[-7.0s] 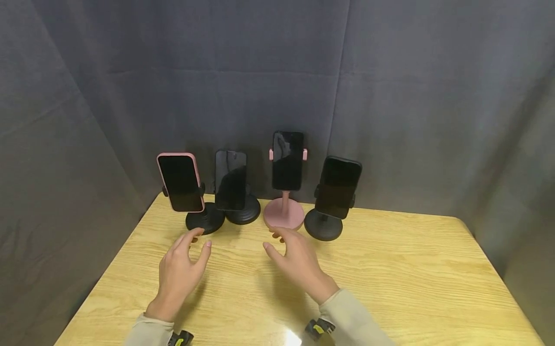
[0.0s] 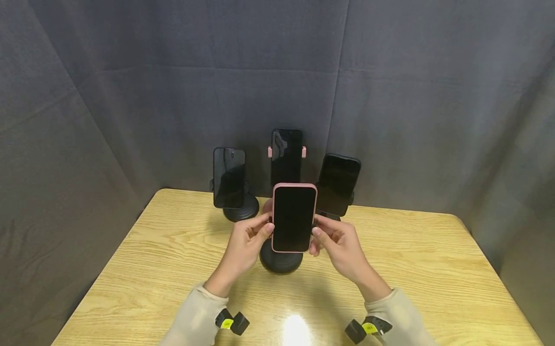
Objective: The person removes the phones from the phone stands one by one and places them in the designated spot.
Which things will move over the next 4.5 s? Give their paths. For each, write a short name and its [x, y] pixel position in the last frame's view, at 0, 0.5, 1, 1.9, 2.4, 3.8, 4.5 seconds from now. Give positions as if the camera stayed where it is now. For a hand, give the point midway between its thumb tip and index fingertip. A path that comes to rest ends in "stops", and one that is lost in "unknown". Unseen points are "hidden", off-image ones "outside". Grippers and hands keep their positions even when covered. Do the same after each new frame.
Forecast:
black phone stand with round base: [281, 256] [282, 258] [282, 259] [280, 262] [280, 266] stops
right hand: [308, 221] [308, 224] [310, 230] [290, 221] stops

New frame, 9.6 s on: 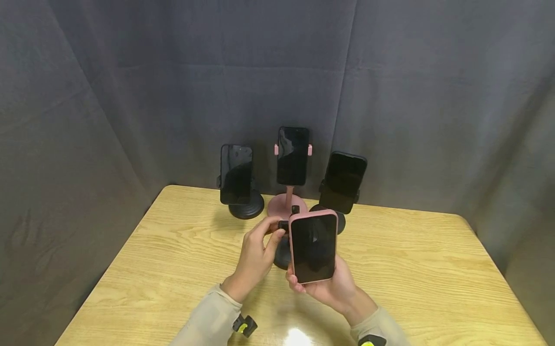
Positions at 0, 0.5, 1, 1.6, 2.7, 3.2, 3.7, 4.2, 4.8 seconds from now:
phone in pink case: [313, 247] [339, 247] [352, 246] [356, 245] [357, 246] [358, 246] [359, 248] [363, 249] [371, 253]
black phone stand with round base: [285, 243] [295, 242] [296, 241] [297, 241] [297, 242] [296, 241] [294, 243] [287, 245] [273, 244]
left hand: [286, 223] [287, 221] [291, 221] [291, 219] [291, 220] [290, 220] [286, 218] [277, 212] [259, 210]
right hand: [307, 241] [329, 243] [341, 243] [345, 238] [357, 237] [359, 235] [360, 236] [364, 236] [371, 241]

